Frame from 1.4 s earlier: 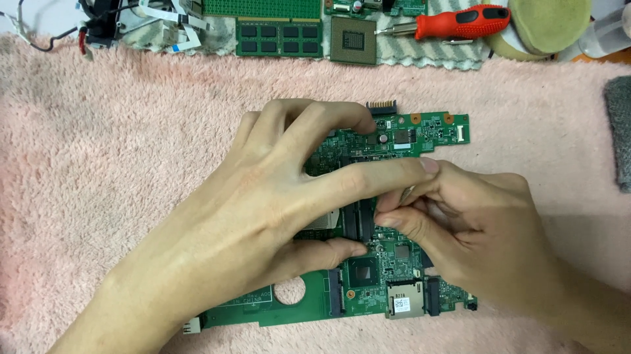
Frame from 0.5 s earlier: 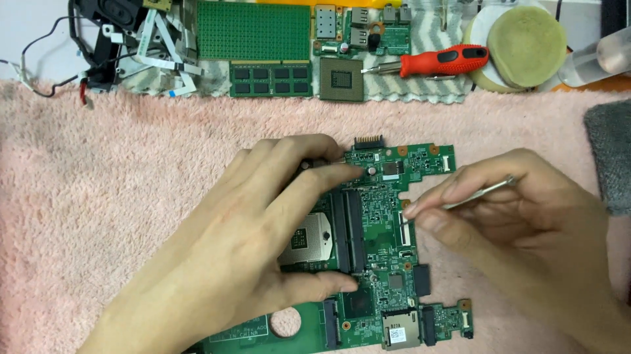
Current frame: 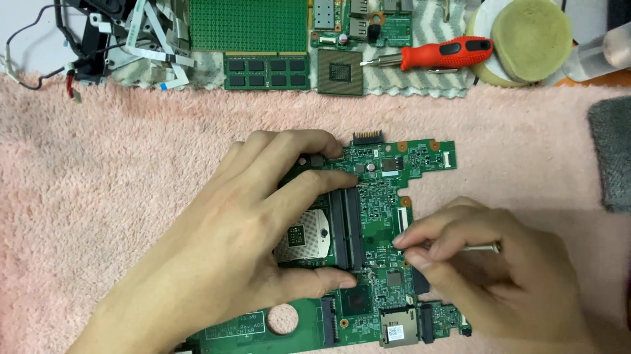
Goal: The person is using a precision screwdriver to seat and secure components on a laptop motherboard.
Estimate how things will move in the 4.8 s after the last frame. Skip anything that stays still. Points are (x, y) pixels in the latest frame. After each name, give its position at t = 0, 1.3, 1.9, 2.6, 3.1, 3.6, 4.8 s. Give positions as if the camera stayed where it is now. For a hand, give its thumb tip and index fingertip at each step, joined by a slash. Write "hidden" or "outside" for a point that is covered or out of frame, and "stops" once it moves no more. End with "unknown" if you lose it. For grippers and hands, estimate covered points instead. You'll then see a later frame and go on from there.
thin silver precision screwdriver: (454, 249) (457, 268) (452, 246) (467, 247) (461, 252) (447, 261) (423, 279)
right hand: (415, 255)/(428, 252) (420, 266)/(422, 269) (416, 244)/(422, 245) (427, 252)/(438, 247) (422, 251)/(434, 254) (408, 263)/(416, 266) (386, 260)/(394, 272)

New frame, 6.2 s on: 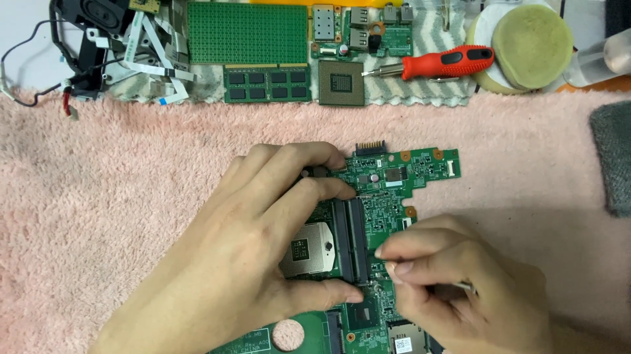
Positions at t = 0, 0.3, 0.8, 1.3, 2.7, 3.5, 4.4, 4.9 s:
thin silver precision screwdriver: (431, 274) (430, 264) (423, 236) (421, 237) (389, 209) (395, 203) (388, 201) (399, 207)
left hand: (369, 302)/(349, 198) (370, 302)/(350, 197) (370, 301)/(352, 197) (370, 300)/(353, 197) (355, 309)/(342, 194) (356, 310)/(333, 202) stops
right hand: (394, 264)/(409, 272) (397, 258)/(411, 261) (391, 234)/(405, 240) (393, 232)/(404, 229) (383, 209)/(378, 214) (388, 209)/(381, 208) (375, 207)/(363, 207) (393, 220)/(374, 223)

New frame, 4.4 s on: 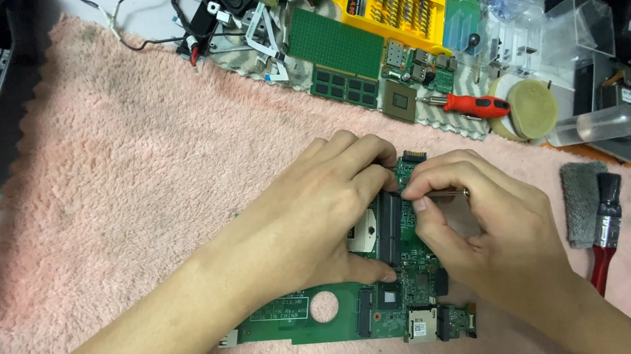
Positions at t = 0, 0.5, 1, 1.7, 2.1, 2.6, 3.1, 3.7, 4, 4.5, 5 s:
thin silver precision screwdriver: (435, 194) (439, 202) (437, 198) (433, 219) (432, 217) (433, 232) (432, 245) (464, 212) (448, 202) (445, 203) (442, 207)
left hand: (390, 287)/(384, 190) (388, 286)/(386, 188) (388, 287)/(389, 189) (390, 285)/(388, 189) (388, 285)/(388, 193) (388, 283)/(387, 190) (388, 285)/(388, 189) (395, 290)/(393, 187) (410, 278)/(402, 191) (404, 276)/(405, 187) (405, 274)/(406, 186)
right hand: (421, 198)/(413, 196) (429, 213)/(418, 211) (429, 210)/(417, 210) (426, 237)/(418, 235) (424, 235)/(420, 236) (422, 245)/(423, 253) (416, 256)/(423, 262) (438, 229)/(444, 231) (430, 207)/(432, 209) (430, 210)/(439, 208) (427, 214)/(439, 214)

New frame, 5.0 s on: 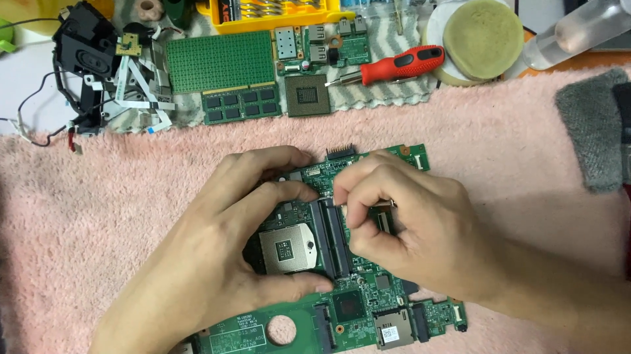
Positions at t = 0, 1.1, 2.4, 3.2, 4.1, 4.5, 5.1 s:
thin silver precision screwdriver: (369, 205) (374, 199) (373, 208) (376, 222) (378, 244) (379, 250) (344, 234)
left hand: (331, 292)/(315, 196) (330, 290)/(314, 200) (331, 288)/(314, 196) (331, 288)/(314, 197) (329, 288)/(312, 201) (324, 294)/(304, 204) (290, 302)/(288, 215)
right hand: (358, 214)/(360, 216) (357, 207)/(362, 215) (358, 217)/(362, 220) (360, 237)/(368, 238) (352, 258)/(373, 262) (359, 270)/(373, 273) (343, 252)/(333, 254)

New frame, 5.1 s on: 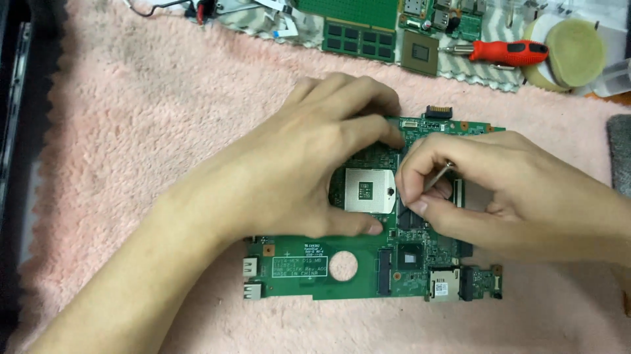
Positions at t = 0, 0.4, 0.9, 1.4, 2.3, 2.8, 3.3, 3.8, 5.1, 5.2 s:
thin silver precision screwdriver: (430, 184) (425, 175) (426, 174) (428, 176) (424, 177) (423, 170) (433, 151) (426, 177) (433, 179) (433, 181)
left hand: (368, 235)/(396, 148) (361, 231)/(366, 161) (358, 230)/(367, 145) (356, 226)/(368, 141) (357, 232)/(366, 138) (361, 229)/(374, 136) (365, 235)/(375, 136) (365, 231)/(372, 135) (362, 231)/(366, 139) (365, 231)/(367, 139)
right hand: (423, 201)/(412, 202) (424, 201)/(411, 207) (425, 204)/(417, 208) (424, 205)/(420, 205) (418, 207)/(417, 210) (423, 198)/(413, 202) (413, 184)/(418, 181) (411, 207)/(409, 206) (409, 209)/(421, 205) (409, 208)/(421, 208)

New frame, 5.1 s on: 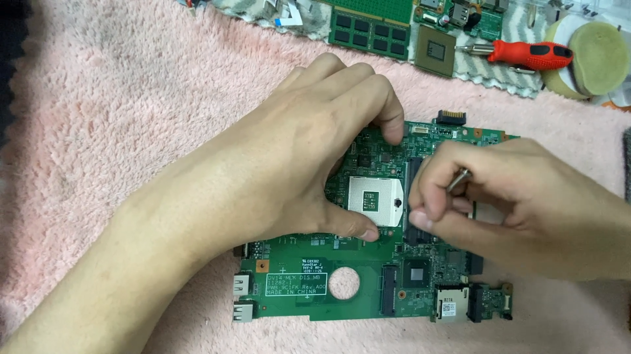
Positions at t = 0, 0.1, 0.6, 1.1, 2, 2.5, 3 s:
thin silver precision screwdriver: (449, 188) (448, 190) (447, 184) (449, 176) (450, 170) (451, 165) (453, 154)
right hand: (420, 219)/(434, 216) (420, 219)/(434, 220) (418, 213)/(438, 214) (421, 215)/(430, 217) (421, 202)/(436, 207) (421, 195)/(434, 197) (424, 180)/(434, 183)

